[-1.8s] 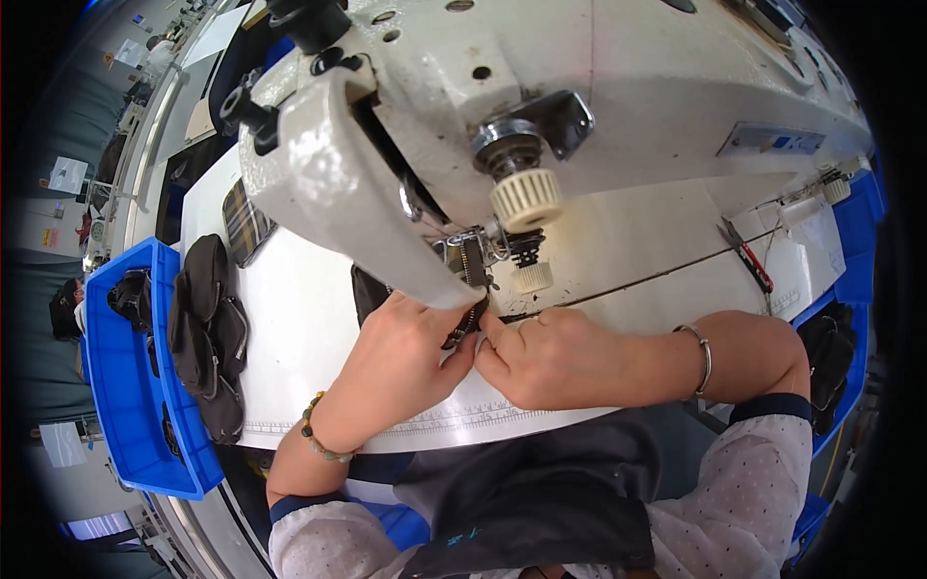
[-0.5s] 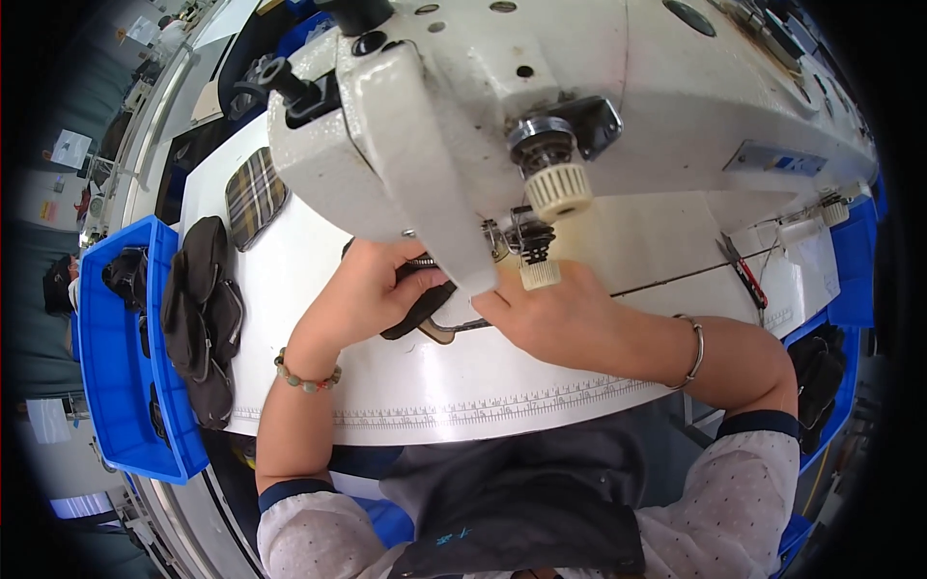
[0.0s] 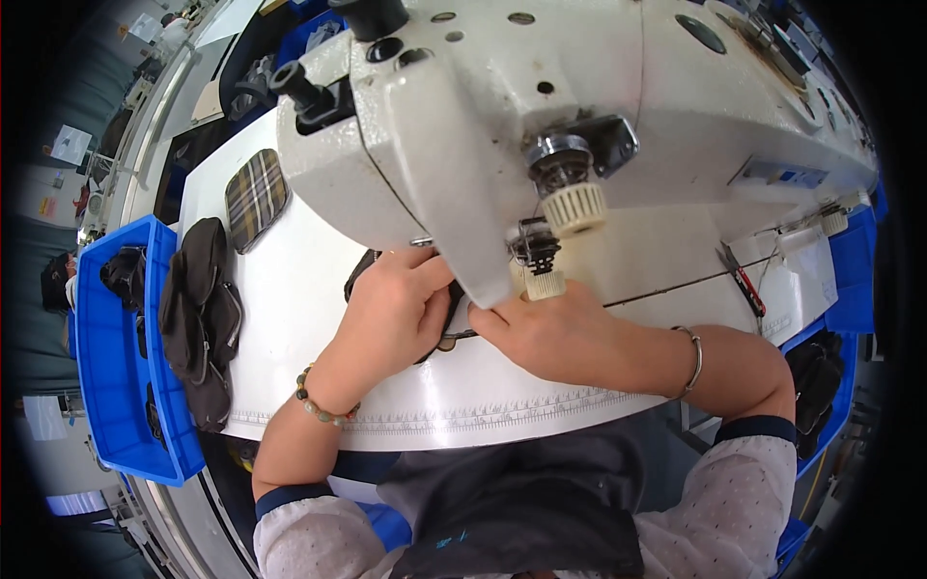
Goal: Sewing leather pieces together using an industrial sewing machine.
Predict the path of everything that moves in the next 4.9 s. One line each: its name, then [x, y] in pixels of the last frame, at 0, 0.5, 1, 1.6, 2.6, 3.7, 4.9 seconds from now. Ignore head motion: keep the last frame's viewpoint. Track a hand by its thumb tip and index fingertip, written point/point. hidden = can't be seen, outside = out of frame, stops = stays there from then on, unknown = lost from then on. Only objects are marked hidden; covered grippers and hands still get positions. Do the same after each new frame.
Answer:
black zippered pouch piece: [435, 307] [369, 271] [369, 275] [377, 275] [445, 324] [456, 332] [426, 309]
left hand: [448, 282]/[459, 270] [438, 274]/[444, 264] [456, 285]/[463, 271] [458, 287]/[475, 269] [446, 273]/[448, 253] [453, 278]/[442, 255] [432, 267]/[407, 234]
right hand: [504, 324]/[506, 323] [505, 320]/[510, 320] [504, 324]/[508, 321] [503, 323]/[507, 320] [500, 320]/[486, 300] [502, 339]/[509, 324] [496, 330]/[487, 305]

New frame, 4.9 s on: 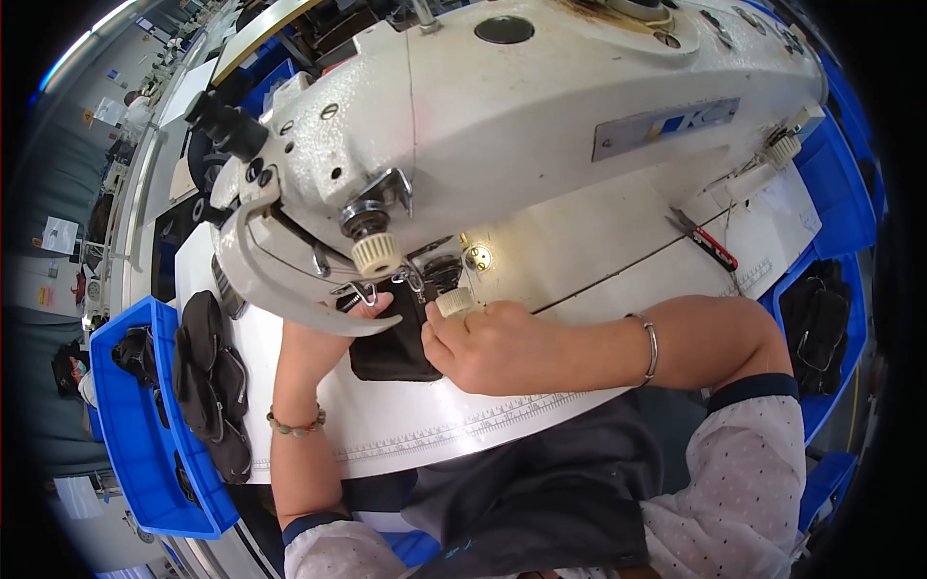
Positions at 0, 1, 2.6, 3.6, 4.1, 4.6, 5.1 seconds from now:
plaid fabric panel: [227, 287] [227, 287] [227, 287] [347, 340] [372, 347] stops
black zippered pouch piece: hidden hidden [182, 404] [182, 404] [204, 381] [242, 420] [413, 461]
left hand: [391, 302]/[366, 277] [363, 281]/[344, 267] [355, 334]/[350, 336] [391, 368]/[374, 359] [185, 366]/[179, 351] [270, 453]/[267, 430] [356, 451]/[373, 412]
right hand: [463, 347]/[449, 326] [457, 328]/[441, 302] [479, 407]/[501, 384] [452, 411]/[408, 375] [461, 402]/[425, 352] [427, 367]/[406, 377] [446, 449]/[420, 432]

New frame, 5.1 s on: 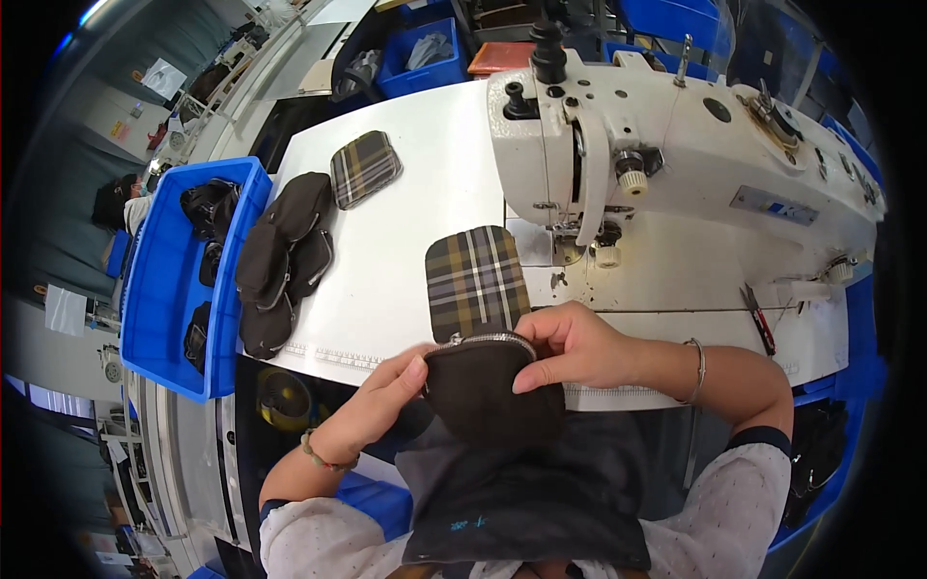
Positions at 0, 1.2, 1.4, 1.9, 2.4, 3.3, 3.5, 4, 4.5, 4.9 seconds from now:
plaid fabric panel: [477, 282] [477, 282] [477, 282] [477, 282] [477, 282] [507, 269] hidden hidden hidden hidden
black zippered pouch piece: [490, 388] hidden hidden hidden hidden [465, 319] [480, 311] stops
left hand: [430, 365]/[451, 341] [351, 336]/[379, 337] [374, 346]/[395, 342] [448, 386]/[456, 374] [451, 399]/[441, 410] [490, 272]/[488, 267] [519, 266]/[520, 260] [521, 272]/[518, 267] [518, 267]/[518, 261] [516, 264]/[516, 260]
right hand: [518, 391]/[499, 369] [463, 404]/[472, 407] [461, 410]/[492, 400] [460, 400]/[492, 384] [464, 420]/[483, 400] [529, 361]/[522, 340] [532, 366]/[536, 351] [544, 359]/[550, 354] [544, 352]/[549, 347] [543, 345]/[551, 345]

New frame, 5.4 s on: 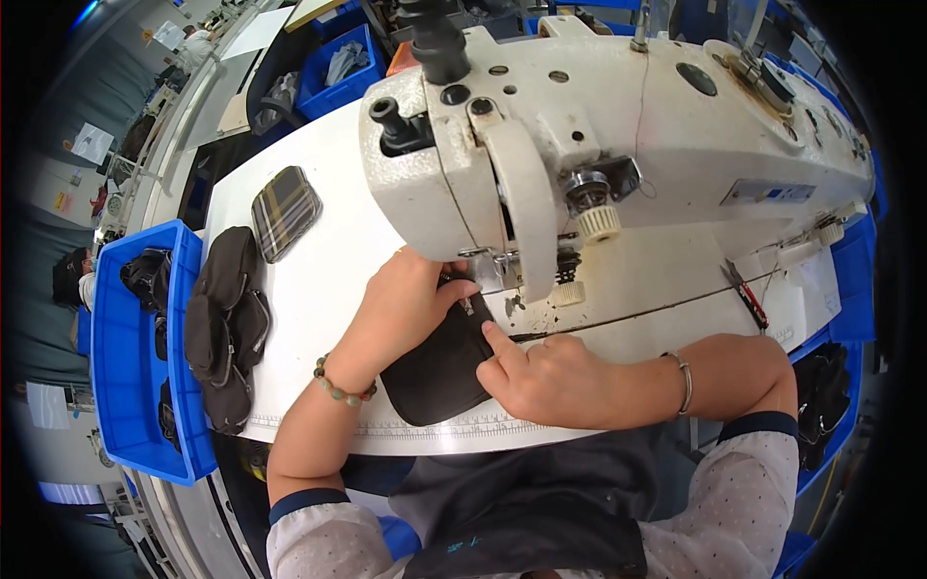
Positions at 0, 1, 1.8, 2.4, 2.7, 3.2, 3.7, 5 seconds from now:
black zippered pouch piece: [437, 363] [449, 310] [446, 264] [450, 261] [452, 266] [469, 290] [457, 296] [412, 284]
left hand: [467, 285]/[459, 272] [483, 239]/[489, 212] [471, 294]/[481, 269] [466, 292]/[465, 281] [458, 293]/[464, 276] [481, 306]/[484, 282] [485, 307]/[491, 289] [474, 323]/[492, 307]
right hand: [514, 370]/[525, 373] [516, 326]/[524, 330] [514, 287]/[522, 278] [521, 291]/[530, 291] [519, 296]/[526, 297] [519, 303]/[529, 308] [519, 311]/[526, 316] [528, 372]/[503, 332]

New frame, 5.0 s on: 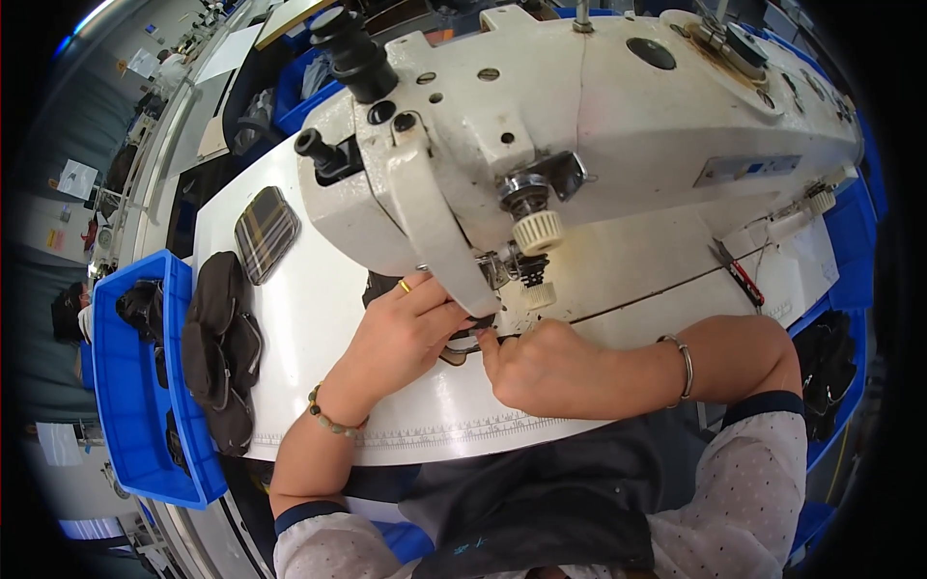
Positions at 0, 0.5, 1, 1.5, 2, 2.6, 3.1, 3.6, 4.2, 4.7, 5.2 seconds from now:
black zippered pouch piece: [394, 292] [392, 286] [383, 268] [436, 281] [434, 278] [429, 277] [429, 284] [434, 340] [445, 352] [448, 341] [448, 318]
left hand: [460, 326]/[475, 308] [462, 328]/[480, 310] [465, 294]/[478, 278] [469, 284]/[468, 261] [474, 285]/[474, 257] [468, 276]/[466, 252] [465, 270]/[461, 243] [467, 273]/[455, 255] [469, 276]/[453, 254] [461, 267]/[449, 253] [463, 351]/[454, 294]
right hand: [519, 370]/[489, 332] [519, 368]/[494, 335] [519, 335]/[491, 296] [524, 327]/[504, 294] [520, 300]/[497, 274] [531, 322]/[498, 289] [526, 322]/[502, 295] [497, 333]/[489, 309] [512, 346]/[519, 338] [513, 322]/[505, 302] [510, 305]/[517, 305]

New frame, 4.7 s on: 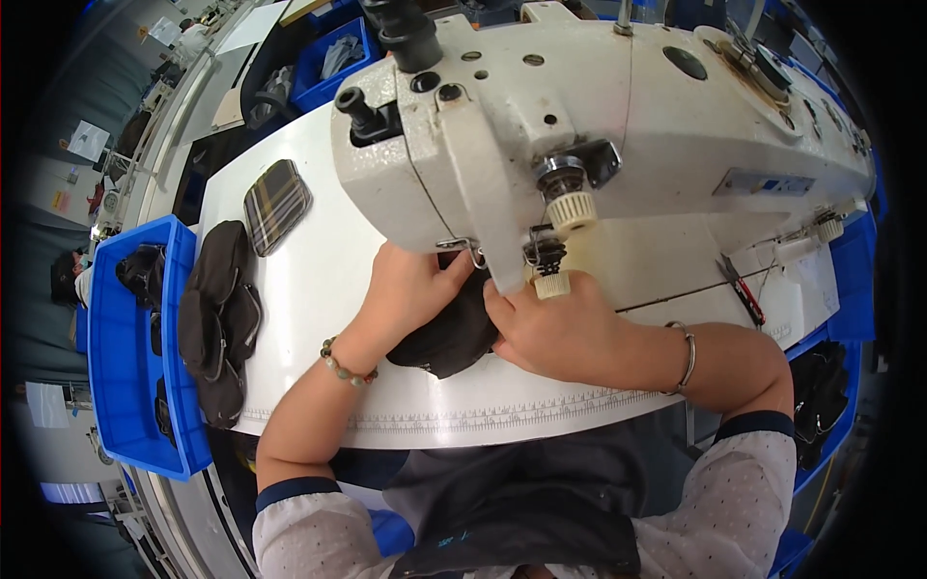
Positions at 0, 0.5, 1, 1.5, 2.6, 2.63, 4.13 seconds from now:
black zippered pouch piece: [450, 330] [454, 307] [445, 282] [450, 281] [438, 288] [438, 289] [435, 279]
left hand: [470, 257]/[458, 243] [466, 340]/[463, 282] [453, 316]/[453, 303] [447, 298]/[430, 295] [476, 340]/[491, 319] [476, 340]/[491, 319] [478, 294]/[478, 274]
right hand: [517, 317]/[511, 296] [516, 299]/[523, 300] [511, 309]/[520, 310] [493, 337]/[508, 334] [523, 375]/[529, 369] [523, 375]/[529, 368] [514, 292]/[516, 293]

